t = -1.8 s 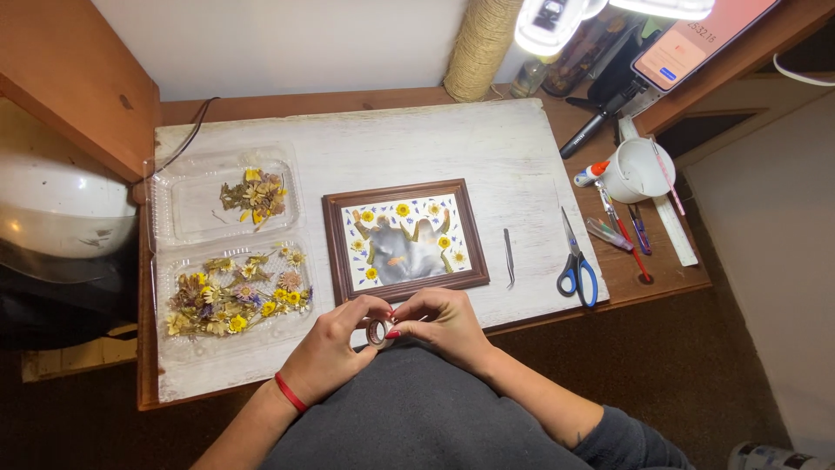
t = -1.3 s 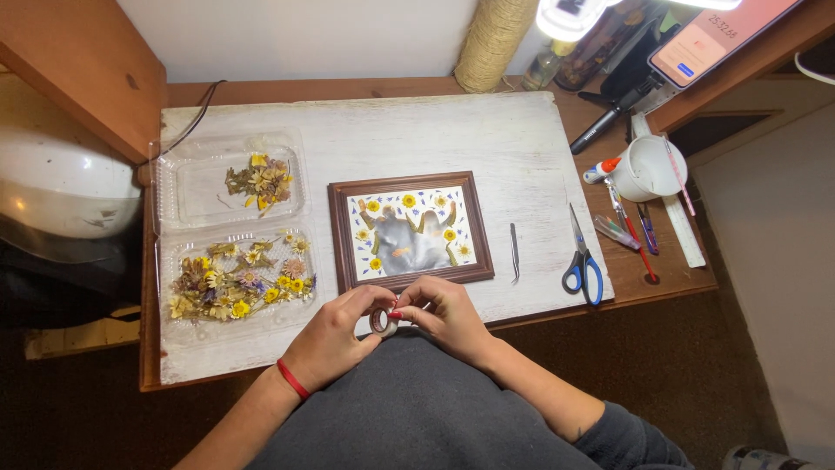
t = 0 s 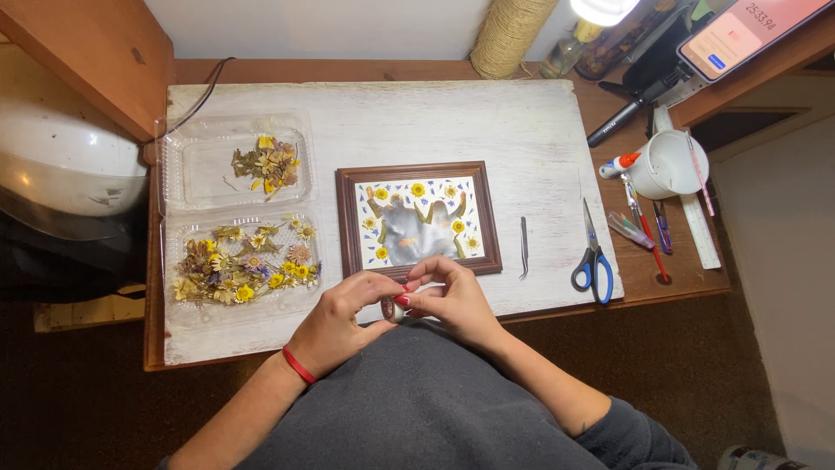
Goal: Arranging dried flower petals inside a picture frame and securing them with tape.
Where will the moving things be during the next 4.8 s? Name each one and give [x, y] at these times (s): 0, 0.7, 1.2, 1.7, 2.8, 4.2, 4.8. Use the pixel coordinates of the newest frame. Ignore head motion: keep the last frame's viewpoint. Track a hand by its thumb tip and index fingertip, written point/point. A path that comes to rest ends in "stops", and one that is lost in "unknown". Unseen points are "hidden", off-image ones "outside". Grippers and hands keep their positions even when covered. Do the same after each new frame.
small white tape roll: [393, 309] [395, 307] [393, 308] [391, 302] [391, 289] [398, 310] [398, 317]
blue and black scissors: [592, 253] [592, 253] [592, 253] [592, 253] [594, 244] [485, 305] [474, 305]
left hand: [395, 329]/[402, 292] [398, 329]/[402, 281] [394, 324]/[402, 290] [391, 319]/[400, 283] [391, 311]/[396, 271] [398, 333]/[413, 290] [398, 336]/[413, 295]
right hand: [408, 298]/[411, 277] [409, 298]/[411, 278] [406, 300]/[408, 280] [534, 248]/[541, 238] [592, 277]/[605, 254] [523, 325]/[494, 289] [510, 321]/[481, 289]

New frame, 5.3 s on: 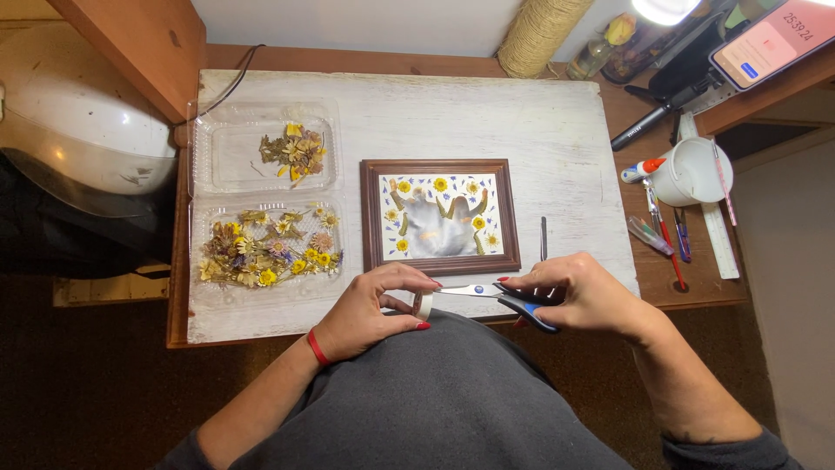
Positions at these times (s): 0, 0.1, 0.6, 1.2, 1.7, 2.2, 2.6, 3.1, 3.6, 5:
small white tape roll: [423, 305] [423, 304] [424, 298] [402, 253] [397, 123] [394, 130] stops
blue and black scissors: [501, 294] [502, 294] [498, 300] [602, 245] [606, 245] stops
left hand: [421, 323]/[436, 289] [422, 323]/[436, 288] [424, 321]/[438, 282] [411, 269]/[414, 212] [402, 139]/[406, 101] [428, 140]/[452, 130] [401, 190]/[439, 169] [378, 210]/[439, 189] [371, 208]/[437, 192] [372, 203]/[429, 193]
right hand: [534, 315]/[503, 280] [532, 315]/[501, 280] [528, 327]/[499, 288] [591, 273]/[624, 248] [594, 277]/[625, 251] [546, 207]/[539, 195] [459, 186]/[447, 166] [451, 203]/[444, 173] [452, 206]/[451, 179] [456, 207]/[459, 184]

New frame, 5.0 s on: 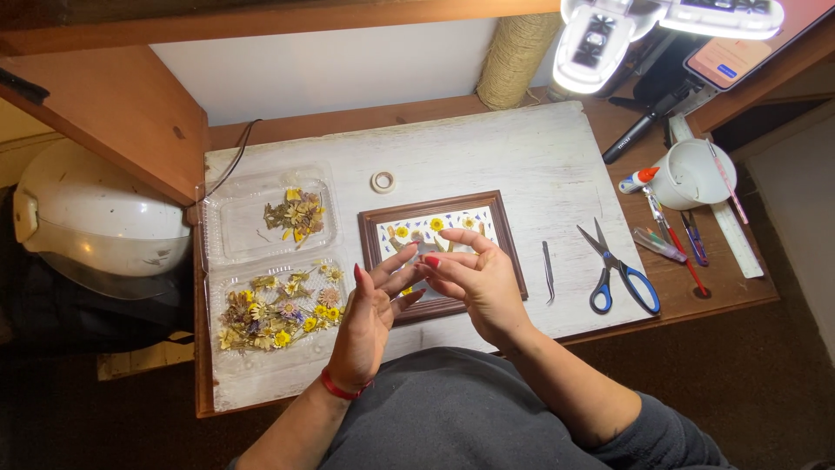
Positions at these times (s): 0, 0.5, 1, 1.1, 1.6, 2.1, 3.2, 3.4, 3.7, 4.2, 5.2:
metal tweezers: [548, 272] [548, 272] [548, 272] [548, 272] [548, 272] [538, 256] [460, 176] [456, 179] [455, 180] [451, 183] [544, 172]
yellow dried flower: [436, 223] [436, 223] [436, 223] [436, 223] [436, 223] [436, 223] [436, 223] [436, 223] [436, 223] [429, 223] [510, 195]
left hand: [355, 272]/[413, 247] [364, 272]/[423, 252] [360, 266]/[416, 248] [354, 265]/[409, 248] [362, 262]/[390, 237] [409, 278]/[405, 231] [436, 274]/[433, 221] [435, 273]/[433, 222] [438, 273]/[436, 220] [437, 273]/[435, 220] [372, 231]/[415, 230]
right hand: [440, 258]/[443, 231] [440, 260]/[444, 231] [464, 250]/[467, 233] [508, 228]/[511, 217] [561, 224]/[559, 218] [542, 274]/[560, 274] [460, 206]/[463, 200] [456, 207]/[460, 203] [456, 206]/[460, 204] [452, 208]/[455, 211] [545, 189]/[550, 190]

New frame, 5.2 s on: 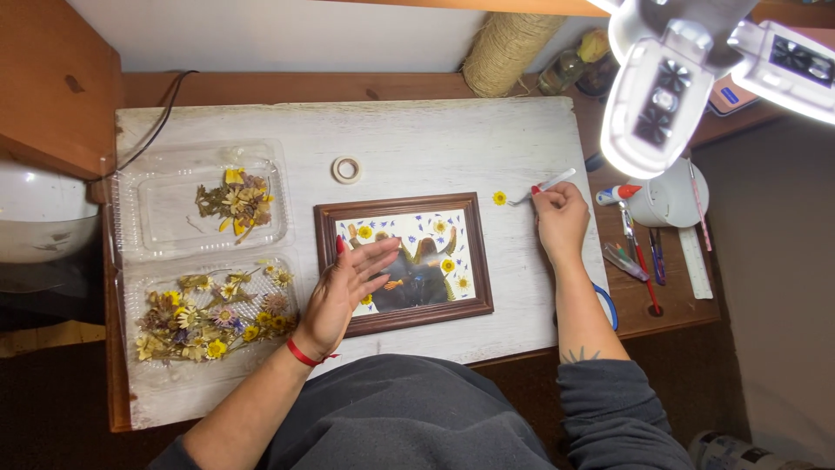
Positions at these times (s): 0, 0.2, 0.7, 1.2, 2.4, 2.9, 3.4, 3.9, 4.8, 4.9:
metal tweezers: [544, 185] [552, 195] [481, 251] [462, 266] [469, 248] [458, 252] [453, 250] [472, 209] [447, 214] [448, 214]
left hand: [342, 250]/[392, 242] [332, 244]/[397, 246] [316, 239]/[409, 251] [312, 243]/[409, 257] [300, 245]/[402, 258] [296, 245]/[399, 258] [299, 248]/[399, 262] [310, 252]/[348, 238] [376, 249]/[395, 215] [379, 246]/[401, 216]
right hand: [536, 192]/[542, 193] [540, 198]/[543, 198] [464, 258]/[471, 244] [445, 266]/[447, 261] [445, 263]/[456, 247] [433, 263]/[437, 252] [430, 262]/[435, 256] [454, 220]/[461, 211] [432, 220]/[445, 211] [429, 220]/[443, 212]

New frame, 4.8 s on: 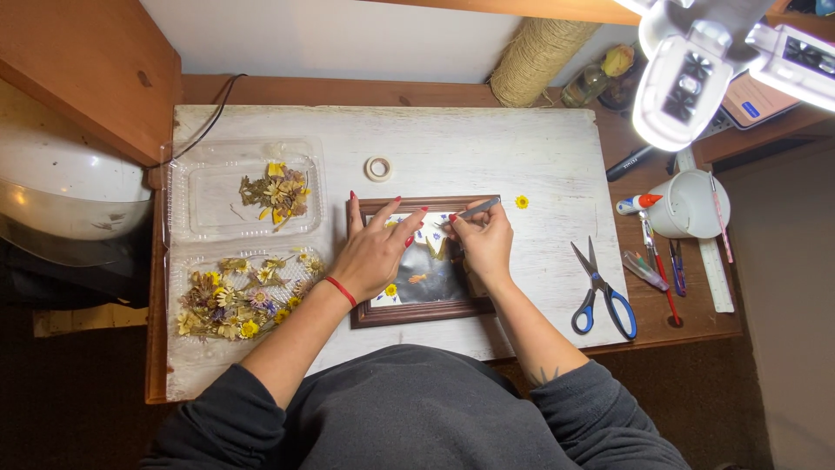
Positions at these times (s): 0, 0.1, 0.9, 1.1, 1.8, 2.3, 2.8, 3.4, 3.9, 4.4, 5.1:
metal tweezers: [471, 211] [471, 211] [468, 211] [467, 212] [463, 209] [540, 196] [561, 195] [522, 194] [466, 203] [466, 204] [481, 204]
yellow dried flower: [522, 201] [522, 201] [522, 201] [522, 201] [522, 201] [522, 200] [522, 200] [483, 207] [426, 223] stops
left hand: [404, 238]/[424, 207] [407, 236]/[429, 208] [411, 241]/[438, 213] [407, 241]/[436, 213] [418, 246]/[433, 214] [420, 251]/[426, 215] [411, 252]/[410, 209] [394, 263]/[393, 226] [398, 258]/[406, 227] [420, 263]/[431, 222] [438, 273]/[436, 220]
right hand: [456, 216]/[469, 209] [454, 216]/[467, 208] [453, 217]/[465, 208] [452, 217]/[464, 210] [448, 218]/[459, 210] [521, 200]/[530, 192] [551, 202]/[560, 193] [513, 205]/[521, 189] [453, 213]/[462, 206] [453, 211]/[464, 203] [467, 214]/[478, 205]

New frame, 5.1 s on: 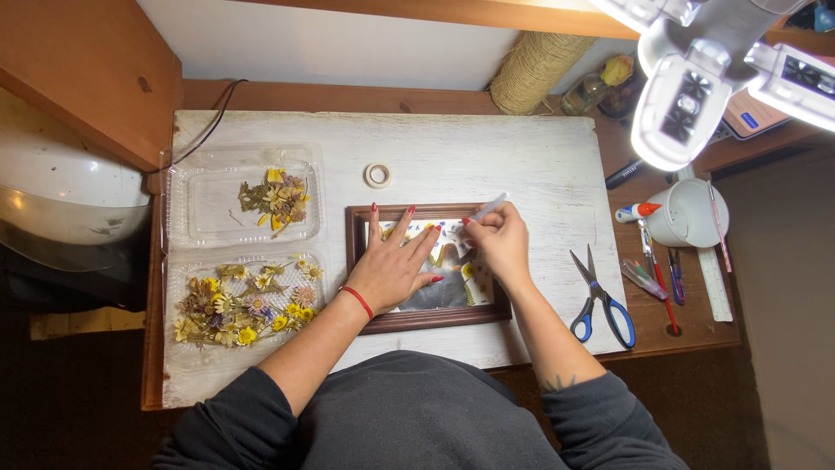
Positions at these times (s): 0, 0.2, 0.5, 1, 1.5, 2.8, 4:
metal tweezers: [483, 211] [511, 220] [538, 229] [548, 234] [553, 233] [557, 233] [534, 236]
left hand: [439, 280]/[438, 227] [442, 282]/[439, 229] [445, 276]/[440, 225] [448, 274]/[446, 223] [448, 275]/[447, 225] [445, 258]/[447, 216] [254, 267]/[250, 237]
right hand: [468, 221]/[479, 212] [496, 226]/[508, 218] [526, 234]/[536, 225] [534, 236]/[542, 230] [541, 236]/[548, 231] [546, 236]/[554, 230] [537, 240]/[544, 228]

